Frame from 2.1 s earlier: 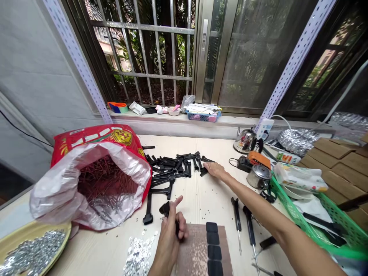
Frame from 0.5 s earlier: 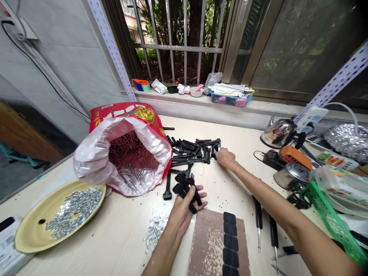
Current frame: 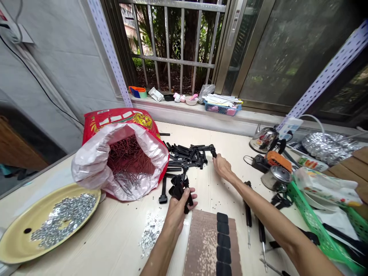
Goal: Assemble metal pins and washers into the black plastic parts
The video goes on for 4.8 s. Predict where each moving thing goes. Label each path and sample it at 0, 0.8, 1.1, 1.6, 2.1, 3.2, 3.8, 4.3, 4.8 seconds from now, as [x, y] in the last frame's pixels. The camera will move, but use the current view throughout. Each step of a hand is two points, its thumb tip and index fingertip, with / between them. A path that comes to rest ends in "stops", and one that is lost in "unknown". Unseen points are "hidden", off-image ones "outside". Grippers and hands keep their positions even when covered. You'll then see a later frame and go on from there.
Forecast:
bunch of black plastic parts: [181, 190] [102, 256] [89, 262] [83, 259] [91, 263] [103, 263] [97, 257] [98, 247] [95, 248]
thin metal pin: hidden hidden hidden [137, 184] [98, 211] [125, 239] [104, 244] hidden hidden
left hand: [191, 188]/[190, 187] [126, 242]/[125, 229] [115, 251]/[109, 232] [111, 255]/[105, 238] [109, 263]/[118, 248] outside/[119, 246] [116, 258]/[119, 240] [114, 246]/[119, 235] [113, 248]/[119, 237]
right hand: [214, 159]/[216, 160] [140, 230]/[143, 232] [131, 190]/[133, 189] [145, 191]/[144, 191] [97, 228]/[111, 215] [120, 244]/[131, 232] [107, 243]/[111, 243] [143, 186]/[144, 187] [148, 193]/[145, 189]

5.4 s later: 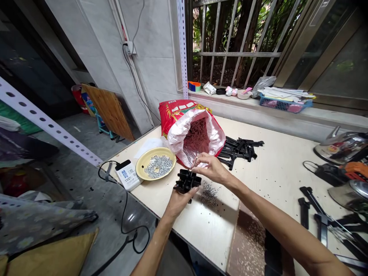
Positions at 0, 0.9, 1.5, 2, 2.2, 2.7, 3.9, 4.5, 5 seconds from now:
bunch of black plastic parts: [188, 182] [181, 183] [189, 182] [177, 179] [179, 179] [182, 178] [180, 177] [177, 178] [192, 178]
left hand: [198, 188]/[196, 181] [192, 189]/[191, 185] [195, 187]/[192, 177] [188, 181]/[187, 178] [190, 181]/[189, 179] [195, 181]/[191, 180] [191, 180]/[189, 177] [190, 178]/[187, 177] [205, 182]/[202, 177]
right hand: [192, 170]/[194, 170] [202, 162]/[201, 163] [194, 170]/[192, 171] [199, 160]/[198, 163] [196, 161]/[195, 164] [196, 145]/[195, 140] [190, 153]/[190, 151] [196, 164]/[195, 160] [197, 155]/[196, 148]

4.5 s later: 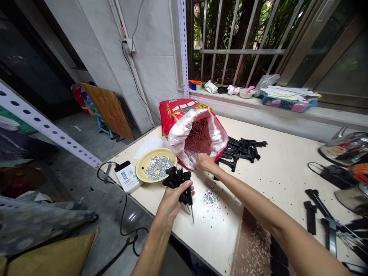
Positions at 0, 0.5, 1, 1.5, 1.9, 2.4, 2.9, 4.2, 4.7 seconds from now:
bunch of black plastic parts: [179, 181] [194, 180] [194, 175] [202, 163] [213, 164] [221, 169] [200, 170] [241, 160] [278, 178]
left hand: [192, 181]/[189, 179] [208, 186]/[204, 180] [211, 181]/[205, 177] [212, 168]/[204, 155] [219, 168]/[214, 166] [229, 175]/[220, 171] [227, 176]/[218, 183] [260, 167]/[252, 170] [281, 179]/[287, 170]
right hand: [198, 165]/[197, 161] [200, 157]/[199, 150] [216, 157]/[209, 147] [212, 173]/[211, 152] [224, 166]/[217, 158] [222, 180]/[221, 178] [252, 190]/[249, 181] [272, 164]/[267, 163] [311, 195]/[308, 194]

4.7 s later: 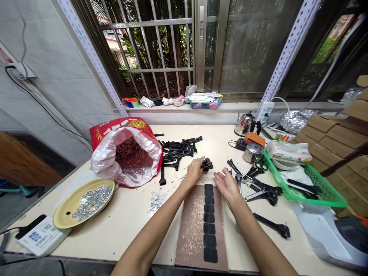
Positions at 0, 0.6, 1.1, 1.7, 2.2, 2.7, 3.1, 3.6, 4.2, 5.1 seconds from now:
black plastic part with pin: hidden hidden [198, 184] [189, 191] [195, 192] [199, 193] [203, 196] [217, 189] [218, 187] hidden
small metal washer: hidden hidden hidden [181, 188] [188, 191] [192, 192] [198, 195] hidden hidden hidden
left hand: [204, 166]/[206, 157] [215, 223]/[229, 210] [174, 190]/[176, 190] [180, 188]/[181, 189] [190, 189]/[190, 191] [194, 191]/[194, 193] [198, 193]/[199, 196] [200, 194]/[200, 186] [199, 199]/[199, 190] [192, 198]/[195, 192]
right hand: [222, 169]/[221, 169] [207, 192]/[203, 197] [198, 187]/[197, 185] [193, 192]/[187, 189] [200, 193]/[197, 193] [202, 194]/[203, 195] [206, 195]/[205, 197] [220, 189]/[219, 191] [219, 207]/[220, 214] [198, 180]/[202, 182]

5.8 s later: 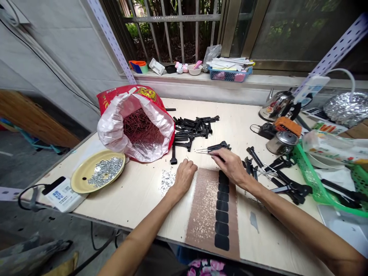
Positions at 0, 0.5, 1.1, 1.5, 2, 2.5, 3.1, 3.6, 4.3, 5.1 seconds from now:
black plastic part with pin: [215, 156] [216, 172] [223, 174] [233, 179] [230, 179] [220, 172] [223, 180] [219, 206] hidden hidden
black plastic part with pin: hidden hidden hidden hidden hidden hidden hidden hidden [205, 151] [200, 171]
small metal washer: hidden [207, 168] [217, 172] hidden hidden hidden hidden hidden hidden hidden
left hand: [198, 168]/[199, 171] [208, 169]/[207, 169] [218, 171]/[216, 171] [221, 177]/[219, 171] [214, 198]/[212, 179] [205, 193]/[205, 179] [203, 192]/[205, 178] [203, 193]/[205, 178] [174, 179]/[177, 173] [181, 168]/[182, 170]
right hand: [215, 157]/[210, 154] [219, 174]/[212, 169] [226, 177]/[223, 176] [234, 181]/[230, 179] [232, 179]/[230, 179] [221, 173]/[220, 173] [222, 195]/[220, 201] [224, 206]/[223, 206] [204, 147]/[206, 151] [199, 172]/[194, 169]

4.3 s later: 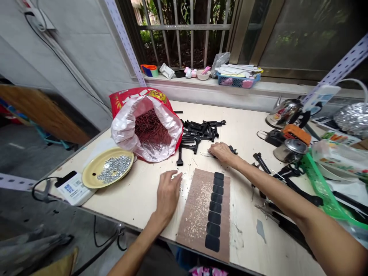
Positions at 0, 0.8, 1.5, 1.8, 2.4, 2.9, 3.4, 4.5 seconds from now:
black plastic part with pin: [212, 154] [208, 173] [217, 182] [219, 185] [229, 178] [228, 180] [225, 207] [221, 212]
small metal washer: hidden [190, 169] [207, 179] [211, 182] hidden hidden hidden hidden
left hand: [181, 180]/[184, 174] [189, 170]/[190, 171] [208, 179]/[207, 179] [212, 182]/[211, 184] [208, 190]/[208, 177] stops
right hand: [211, 150]/[212, 154] [207, 174]/[202, 171] [219, 183]/[219, 183] [221, 186]/[219, 187] [231, 186]/[230, 189] [228, 188]/[226, 190] [228, 203]/[228, 209] [225, 217]/[226, 219]

